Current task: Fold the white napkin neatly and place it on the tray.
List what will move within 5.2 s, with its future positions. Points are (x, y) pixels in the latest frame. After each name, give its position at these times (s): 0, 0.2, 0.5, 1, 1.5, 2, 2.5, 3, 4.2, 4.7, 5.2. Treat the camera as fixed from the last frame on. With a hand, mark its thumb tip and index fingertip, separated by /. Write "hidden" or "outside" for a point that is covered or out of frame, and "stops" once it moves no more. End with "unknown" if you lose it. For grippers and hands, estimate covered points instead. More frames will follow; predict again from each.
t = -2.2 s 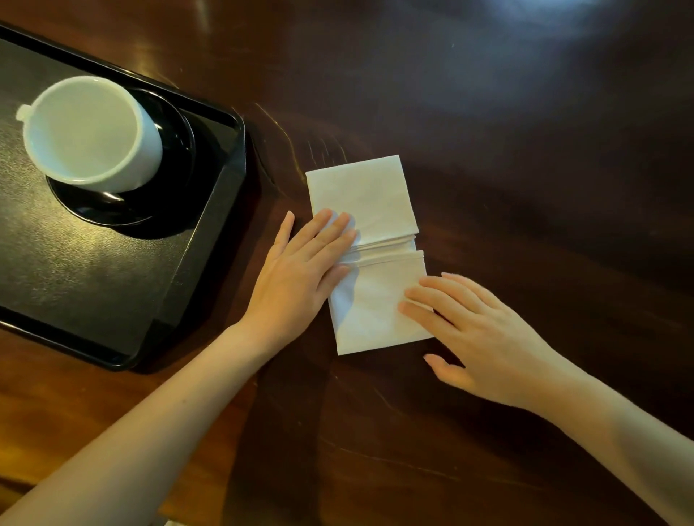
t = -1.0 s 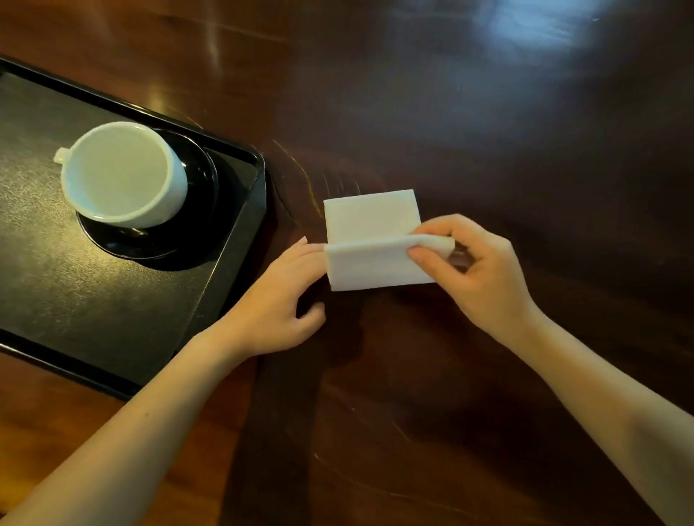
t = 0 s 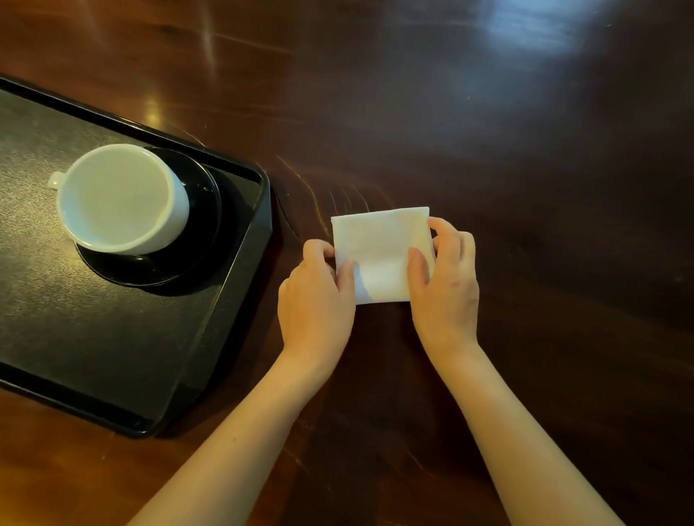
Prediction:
white paper napkin: (383, 255) (387, 257) (387, 258) (385, 268) (470, 150) (477, 145) (229, 127) outside (74, 170) (93, 170) (83, 173)
left hand: (350, 254)/(337, 251) (369, 257)/(362, 211) (380, 253)/(373, 207) (400, 242)/(382, 242) (503, 100)/(477, 94) (524, 119)/(483, 67) outside/(69, 62) outside outside outside outside
right hand: (415, 247)/(432, 217) (412, 257)/(424, 206) (398, 258)/(414, 204) (403, 265)/(423, 199) (558, 233)/(604, 141) (693, 212)/outside outside/(300, 52) outside (2, 190)/(48, 170) (37, 197)/(72, 163) (33, 201)/(69, 168)

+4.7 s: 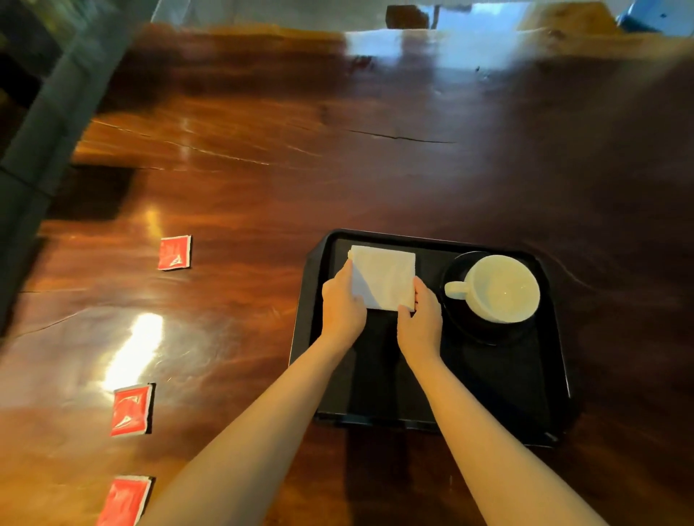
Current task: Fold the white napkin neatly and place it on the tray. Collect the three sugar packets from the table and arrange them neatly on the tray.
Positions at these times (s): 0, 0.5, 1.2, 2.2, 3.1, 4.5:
red sugar packet: (124, 502) (124, 502) (124, 502) (123, 497) (115, 375) (191, 313)
red sugar packet: (131, 410) (131, 410) (131, 410) (129, 413) (114, 362) (189, 310)
red sugar packet: (175, 253) (175, 253) (175, 253) (175, 253) (175, 253) (217, 296)
left hand: (352, 293)/(346, 256) (355, 293)/(352, 266) (311, 296)/(303, 265) (121, 494)/(101, 492) (98, 375)/(118, 355) (164, 310)/(191, 302)
right hand: (405, 303)/(416, 275) (404, 306)/(416, 279) (375, 296)/(372, 261) (139, 401)/(127, 390) (144, 286)/(146, 284) (201, 343)/(197, 272)

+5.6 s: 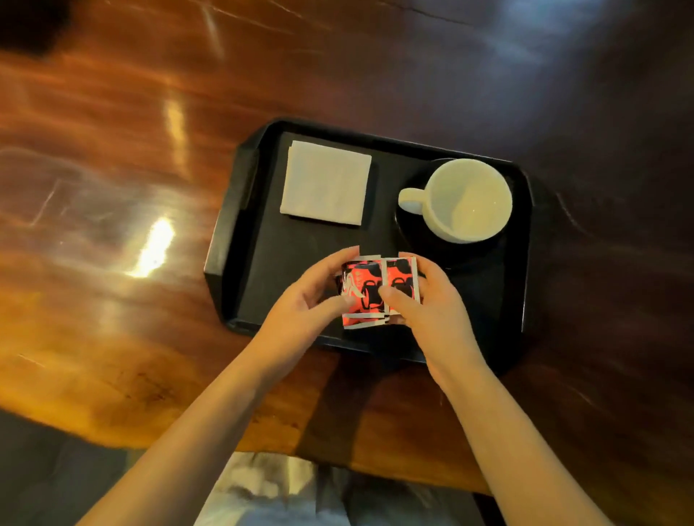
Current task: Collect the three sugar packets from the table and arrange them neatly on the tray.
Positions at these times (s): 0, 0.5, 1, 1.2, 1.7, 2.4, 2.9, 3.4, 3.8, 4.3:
red sugar packet: (362, 289) (362, 276) (331, 283) (328, 291) (329, 296) (329, 294) (327, 295) (328, 295) (335, 297) (339, 298)
red sugar packet: (370, 297) (371, 287) (367, 289) (355, 291) (354, 298) (350, 298) (350, 298) (354, 299) (360, 300) (364, 302)
red sugar packet: (399, 284) (393, 276) (398, 287) (386, 289) (389, 297) (376, 302) (376, 303) (383, 304) (389, 306) (392, 308)
left hand: (358, 298)/(363, 248) (362, 286)/(355, 236) (331, 289)/(328, 247) (333, 296)/(332, 249) (345, 319)/(342, 262) (347, 320)/(346, 266) (340, 324)/(338, 262) (340, 321)/(343, 265) (344, 322)/(349, 268) (349, 323)/(354, 267)
right hand: (380, 283)/(397, 249) (378, 279)/(375, 259) (377, 292)/(382, 271) (362, 293)/(374, 272) (366, 295)/(393, 273) (379, 306)/(400, 282) (363, 329)/(377, 274) (370, 328)/(382, 273) (373, 329)/(381, 274) (377, 337)/(389, 274)

